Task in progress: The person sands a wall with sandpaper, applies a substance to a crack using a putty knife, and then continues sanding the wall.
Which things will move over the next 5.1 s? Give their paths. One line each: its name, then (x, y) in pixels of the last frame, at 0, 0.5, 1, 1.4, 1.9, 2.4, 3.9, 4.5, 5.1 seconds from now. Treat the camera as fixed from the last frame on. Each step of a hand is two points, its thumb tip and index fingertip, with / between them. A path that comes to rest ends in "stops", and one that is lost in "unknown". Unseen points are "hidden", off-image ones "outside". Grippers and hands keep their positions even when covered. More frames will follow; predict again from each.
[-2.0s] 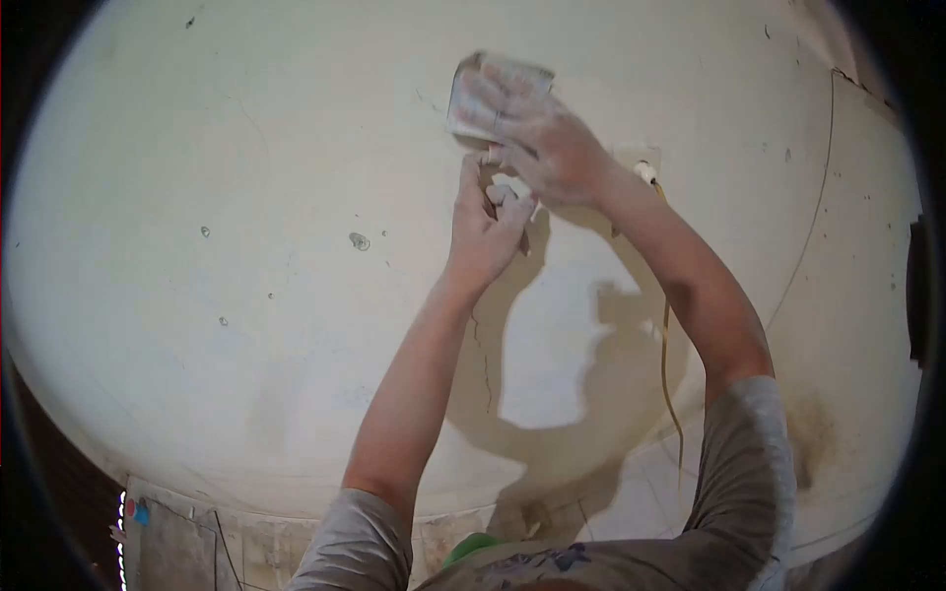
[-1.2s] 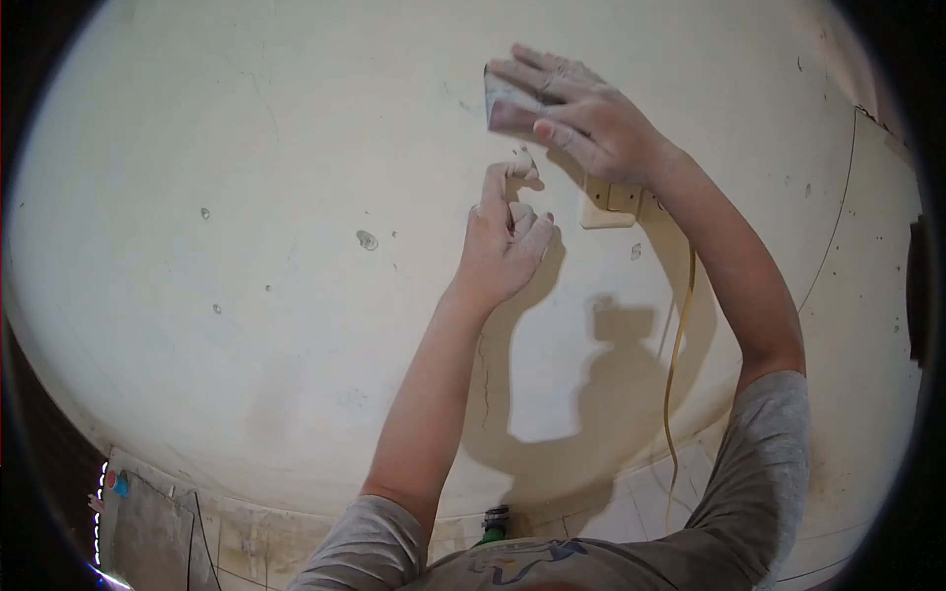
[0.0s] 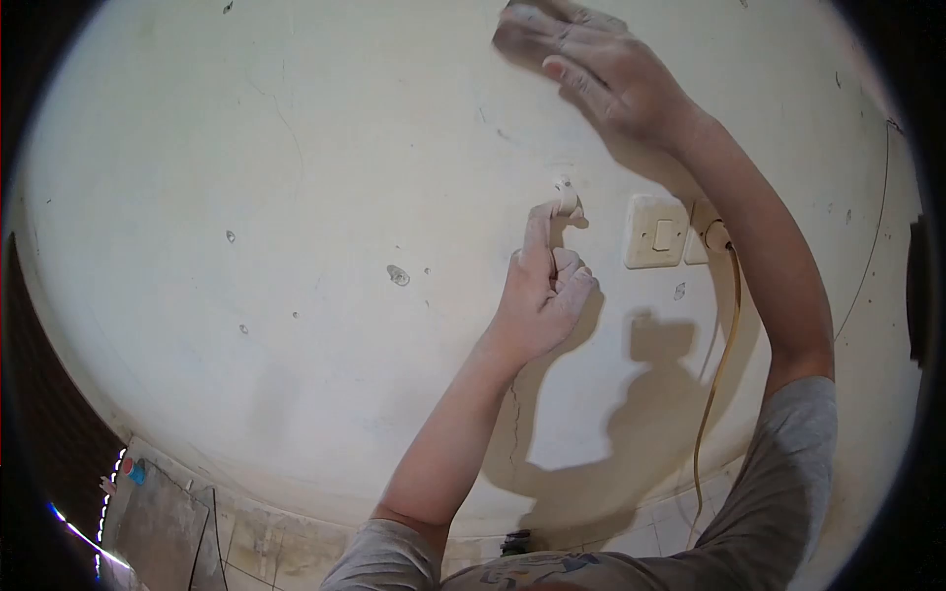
folded sheet of sandpaper: (550, 33) (557, 40) (565, 47) (536, 60) (505, 90) (504, 96) (587, 270) (479, 324) (260, 275)
left hand: (577, 271)/(571, 216) (580, 267)/(571, 215) (579, 271)/(575, 215) (571, 274)/(572, 218) (557, 277)/(563, 220) (556, 287)/(571, 219) (446, 444)/(442, 413) (375, 451)/(378, 453) (226, 414)/(246, 412)
right hand: (548, 79)/(512, 43) (562, 34)/(529, 1) (556, 99)/(514, 63) (555, 88)/(517, 51) (515, 136)/(455, 117) (497, 152)/(459, 127) (564, 298)/(565, 253) (448, 334)/(444, 288) (259, 307)/(238, 267)

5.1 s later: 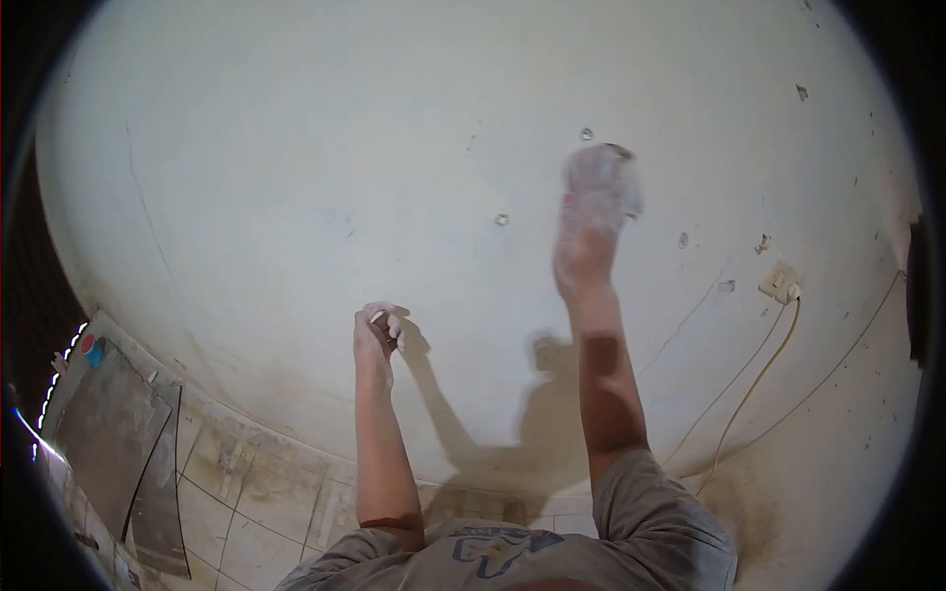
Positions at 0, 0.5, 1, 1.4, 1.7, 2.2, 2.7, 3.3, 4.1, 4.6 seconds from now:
folded sheet of sandpaper: (606, 180) (613, 147) (404, 402) (453, 419) (492, 441) (419, 428) (217, 350) (202, 321) (206, 315) (226, 322)
left hand: (360, 307)/(393, 310) (361, 319)/(376, 331) (358, 353)/(361, 351) (436, 384)/(476, 384) (493, 414)/(514, 410) (418, 428)/(419, 418) (214, 350)/(211, 348) (203, 320)/(197, 318) (207, 308)/(201, 311) (236, 326)/(226, 324)
right hand: (566, 203)/(572, 158) (591, 165)/(593, 127) (411, 415)/(403, 407) (470, 409)/(463, 402) (504, 425)/(502, 417) (421, 409)/(414, 386) (282, 319)/(281, 312) (228, 343)/(234, 343) (242, 349)/(251, 342) (258, 359)/(266, 351)

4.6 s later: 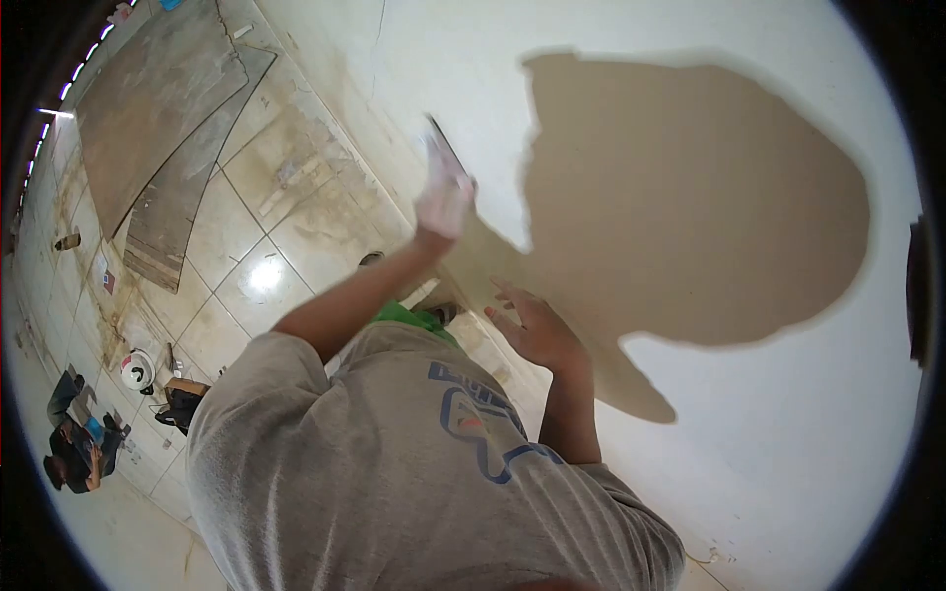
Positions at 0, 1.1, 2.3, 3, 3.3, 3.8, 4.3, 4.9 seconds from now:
folded sheet of sandpaper: (445, 151) (447, 158) (379, 67) (411, 89) (480, 210) (469, 185) (435, 155) (478, 214)
left hand: (466, 185)/(440, 148) (479, 184)/(443, 140) (381, 62)/(385, 53) (434, 97)/(403, 73) (514, 232)/(478, 185) (481, 206)/(458, 166) (466, 178)/(433, 130) (499, 259)/(481, 209)
right hand: (491, 314)/(497, 279) (506, 350)/(502, 346) (546, 392)/(546, 366) (544, 378)/(544, 350) (532, 380)/(528, 357) (522, 352)/(508, 307) (496, 317)/(488, 280) (485, 311)/(472, 275)

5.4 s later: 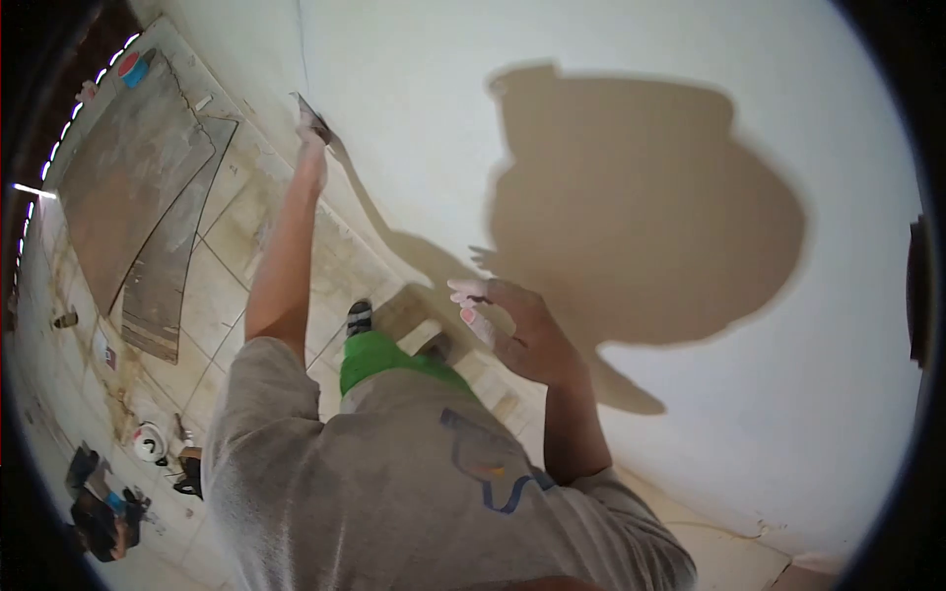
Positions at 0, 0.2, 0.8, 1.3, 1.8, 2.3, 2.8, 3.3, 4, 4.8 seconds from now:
folded sheet of sandpaper: (312, 118) (382, 180) (516, 291) (445, 233) (307, 107) (357, 154) (307, 107) (490, 289) (534, 430) (232, 325)
left hand: (299, 115)/(307, 110) (363, 177)/(354, 158) (508, 306)/(496, 282) (466, 252)/(462, 243) (309, 115)/(317, 115) (386, 166)/(351, 140) (297, 112)/(280, 103) (501, 298)/(496, 267) (545, 423)/(555, 396) (219, 338)/(244, 280)
right hand: (469, 315)/(459, 284) (486, 338)/(472, 309) (561, 450)/(540, 431) (550, 403)/(533, 384) (423, 276)/(408, 254) (351, 227)/(344, 214) (408, 297)/(395, 281) (504, 428)/(492, 408) (539, 428)/(527, 414) (234, 328)/(215, 320)

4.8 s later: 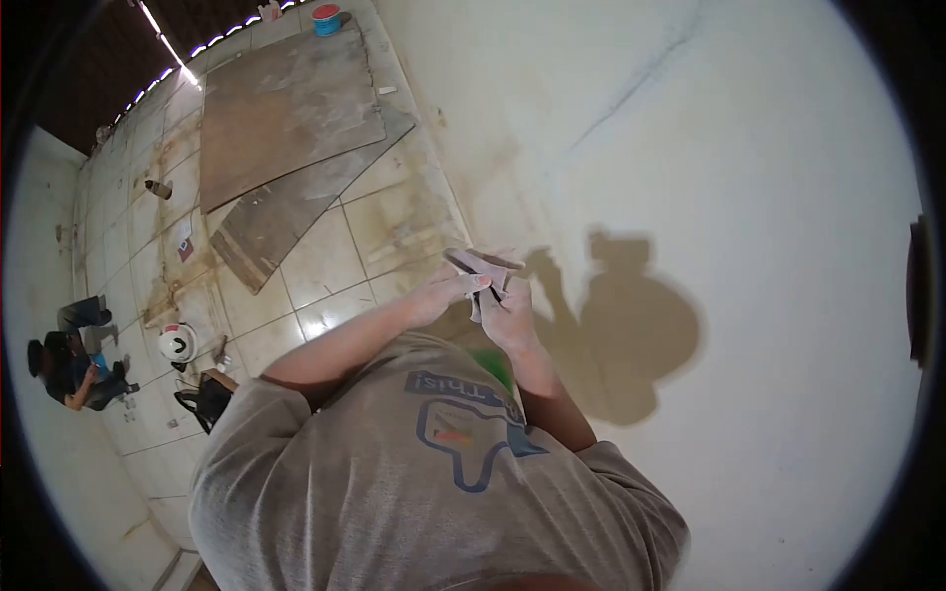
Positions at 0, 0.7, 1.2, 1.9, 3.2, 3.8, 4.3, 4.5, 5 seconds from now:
folded sheet of sandpaper: (482, 276) (548, 104) (618, 42) outside outside outside outside outside outside
left hand: (489, 277)/(507, 250) (571, 120)/(577, 118) (538, 95)/(562, 92) (484, 49)/(500, 62) outside outside outside outside outside
right hand: (475, 280)/(459, 265) (558, 117)/(548, 89) (617, 70)/(613, 34) outside outside outside outside outside outside

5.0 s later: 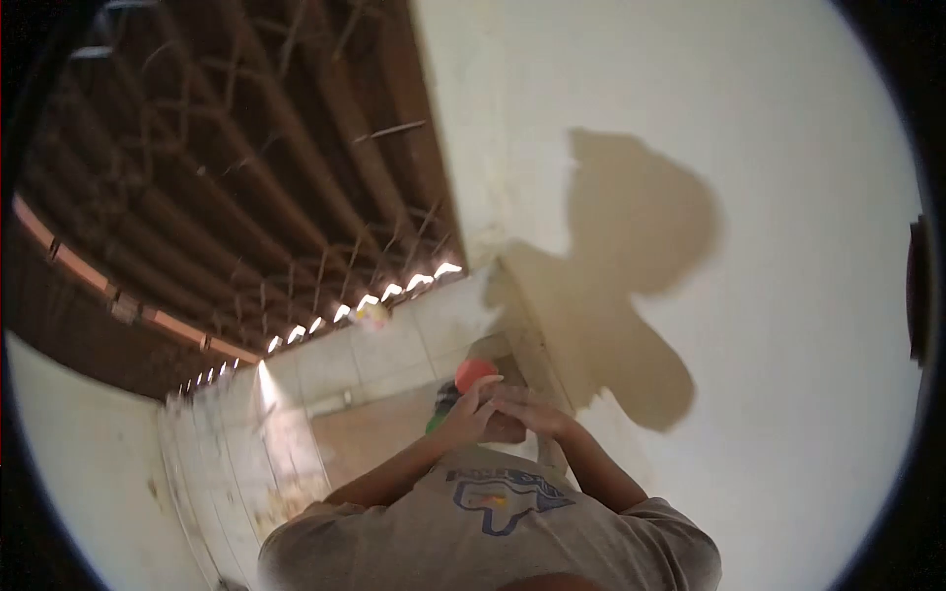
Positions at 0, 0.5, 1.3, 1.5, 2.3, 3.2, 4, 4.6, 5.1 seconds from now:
folded sheet of sandpaper: (503, 423) (582, 121) (640, 21) (659, 80) (628, 117) (635, 74) (630, 140) (661, 149) (664, 114)
left hand: (495, 399)/(496, 378) (579, 134)/(595, 113) (658, 48)/(662, 25) (667, 107)/(672, 77) (640, 136)/(643, 112) (654, 113)/(653, 79) (628, 158)/(648, 148) (656, 166)/(671, 136) (672, 148)/(681, 117)
right hand: (495, 403)/(481, 398) (687, 206)/(708, 182) (770, 266)/(761, 281) (784, 364)/(770, 360) (777, 324)/(769, 330) (774, 339)/(769, 341) (768, 344)/(766, 345) (771, 340)/(765, 345) (775, 330)/(769, 336)

